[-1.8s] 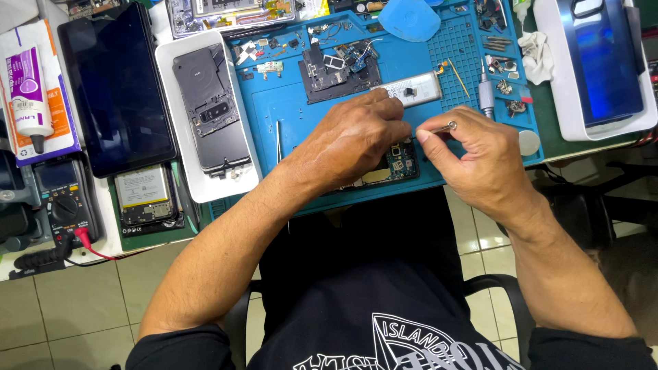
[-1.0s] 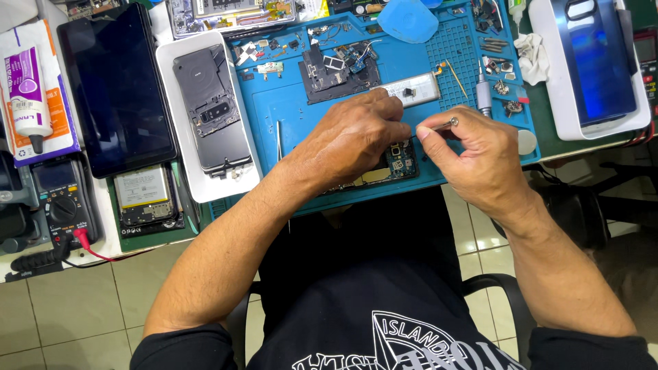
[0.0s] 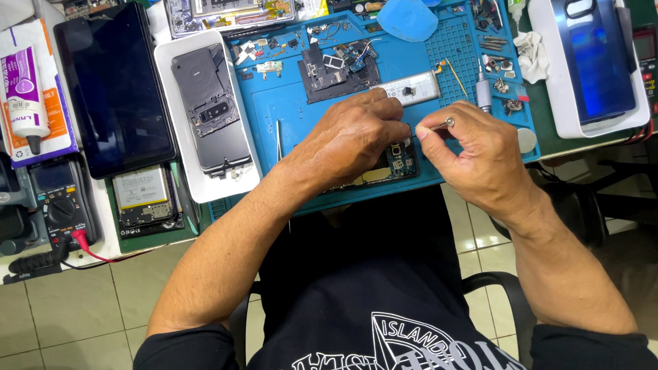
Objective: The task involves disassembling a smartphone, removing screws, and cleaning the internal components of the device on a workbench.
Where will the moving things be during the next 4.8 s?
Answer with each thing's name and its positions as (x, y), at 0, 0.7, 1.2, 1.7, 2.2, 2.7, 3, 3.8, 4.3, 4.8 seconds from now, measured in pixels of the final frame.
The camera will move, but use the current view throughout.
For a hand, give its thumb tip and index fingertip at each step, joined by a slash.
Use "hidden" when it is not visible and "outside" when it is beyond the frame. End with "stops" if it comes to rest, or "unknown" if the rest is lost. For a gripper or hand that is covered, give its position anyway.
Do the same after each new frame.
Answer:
thin silver screwdriver: (439, 126) (451, 127) (441, 130) (450, 126) (439, 130) (435, 128) (424, 136) (430, 134) (428, 129) (423, 137)
right hand: (420, 126)/(419, 127) (426, 128)/(428, 129) (421, 127)/(420, 129) (426, 127)/(429, 128) (420, 127)/(420, 127) (421, 126)/(417, 128) (411, 134)/(411, 134) (417, 132)/(414, 136) (414, 130)/(412, 132) (410, 135)/(409, 139)

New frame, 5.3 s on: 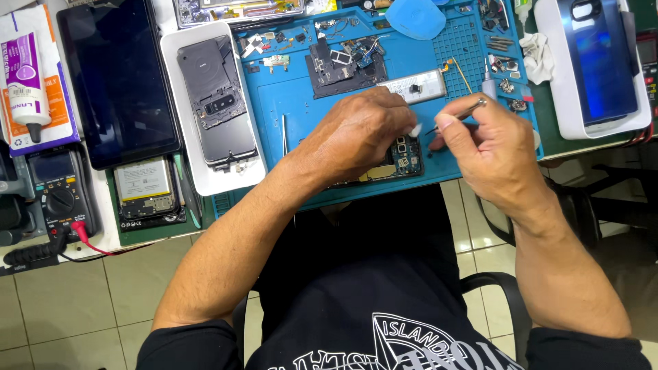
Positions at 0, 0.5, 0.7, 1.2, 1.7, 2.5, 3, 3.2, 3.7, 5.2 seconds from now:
thin silver screwdriver: (458, 116) (487, 100) (499, 94) (466, 124) (463, 121) (463, 121) (463, 121) (463, 121) (463, 121) hidden
white cleaning cloth: (415, 131) (389, 109) (377, 99) (484, 52) (501, 34) stops
tiny dark phone component: hidden (431, 155) (431, 155) (431, 155) (431, 155) (447, 168) (434, 188) (433, 184) hidden hidden
left hand: (387, 130)/(395, 142) (374, 83)/(384, 82) (359, 71)/(367, 71) (465, 33)/(462, 41) (489, 35)/(517, 3) (404, 191)/(405, 177) (424, 190)/(422, 179) (422, 186)/(421, 178) (398, 141)/(399, 138) (399, 129)/(399, 137)
right hand: (438, 120)/(438, 122) (469, 105)/(463, 112) (492, 98)/(480, 111) (462, 137)/(472, 130) (448, 148)/(446, 140) (436, 170)/(436, 167) (440, 191)/(432, 184) (439, 188)/(433, 181) (441, 151)/(442, 137) (421, 123)/(422, 127)

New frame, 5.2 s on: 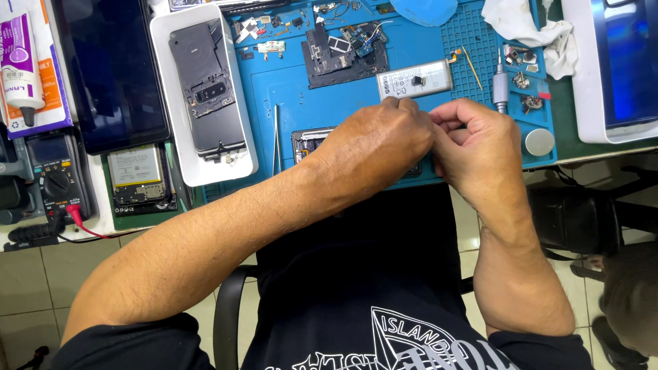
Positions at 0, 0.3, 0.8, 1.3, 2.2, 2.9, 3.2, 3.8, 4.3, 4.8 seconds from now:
small black camera module: (417, 80) (417, 80) (417, 80) (417, 80) (417, 80) (421, 78) (421, 86) (419, 112) (394, 113) (379, 116)
left hand: (400, 124)/(399, 132) (400, 120)/(404, 127) (402, 126)/(406, 131) (404, 127)/(410, 133) (386, 137)/(399, 137) (378, 143)/(378, 154) (367, 131)/(371, 123) (394, 123)/(413, 130) (370, 115)/(379, 119) (363, 123)/(366, 119)
right hand: (424, 118)/(426, 122) (418, 125)/(425, 122) (424, 124)/(428, 121) (420, 124)/(427, 120) (424, 126)/(425, 121) (424, 89)/(421, 63) (415, 85)/(413, 75) (420, 112)/(415, 114) (424, 100)/(411, 98) (381, 111)/(375, 114)

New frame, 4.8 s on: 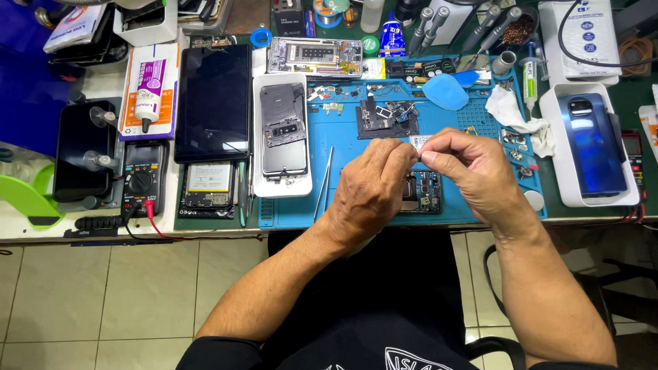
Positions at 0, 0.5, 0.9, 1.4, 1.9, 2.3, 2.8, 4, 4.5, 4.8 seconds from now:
left hand: (413, 156)/(415, 153) (414, 156)/(413, 153) (420, 163)/(420, 161) (429, 179)/(428, 176) (432, 178)/(430, 176) (432, 179)/(431, 178) (434, 181)/(432, 183) (422, 182)/(432, 181) (416, 174)/(435, 190) (414, 177)/(431, 192)
right hand: (422, 153)/(416, 156) (423, 155)/(422, 150) (429, 163)/(429, 157) (455, 171)/(450, 167) (451, 183)/(443, 180) (451, 183)/(443, 179) (451, 183)/(444, 180) stops

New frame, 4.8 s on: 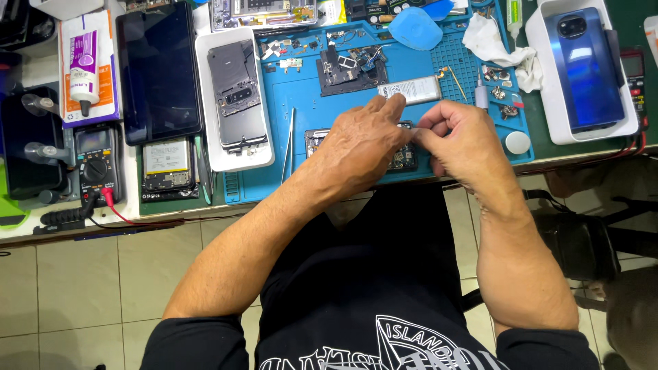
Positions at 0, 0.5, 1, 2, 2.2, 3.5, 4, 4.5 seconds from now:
white cleaning cloth: (489, 42) (489, 42) (489, 42) (489, 42) (489, 42) (505, 25) (491, 36) (478, 46)
left hand: (380, 131)/(401, 146) (362, 151)/(355, 126) (364, 171)/(342, 121) (364, 169)/(340, 115) (365, 167)/(339, 114) (345, 202)/(337, 182) (347, 235)/(340, 224) (337, 220)/(335, 207)
right hand: (419, 132)/(420, 129) (421, 138)/(405, 134) (413, 133)/(406, 140) (422, 133)/(399, 132) (423, 133)/(401, 135) (532, 4)/(531, 10) unknown

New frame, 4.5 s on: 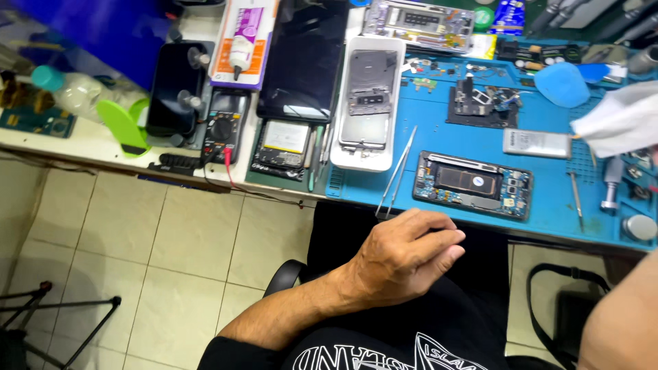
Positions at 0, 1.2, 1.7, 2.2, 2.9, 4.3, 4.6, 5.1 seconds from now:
white cleaning cloth: (620, 120) (513, 256) (502, 267) (510, 268) (489, 264) (505, 249) (503, 247) (519, 242)
left hand: (463, 252)/(463, 239) (507, 251)/(510, 251) (498, 241)/(503, 245) (502, 261)/(524, 240) (496, 246)/(482, 259) (464, 239)/(476, 211) (480, 248)/(483, 213) (504, 274)/(502, 268)
right hand: (646, 100)/(636, 93) (560, 260)/(565, 243) (513, 265)/(506, 257) (515, 257)/(510, 250) (513, 251)/(494, 255) (533, 242)/(525, 228) (536, 241)/(528, 228) (538, 248)/(529, 239)

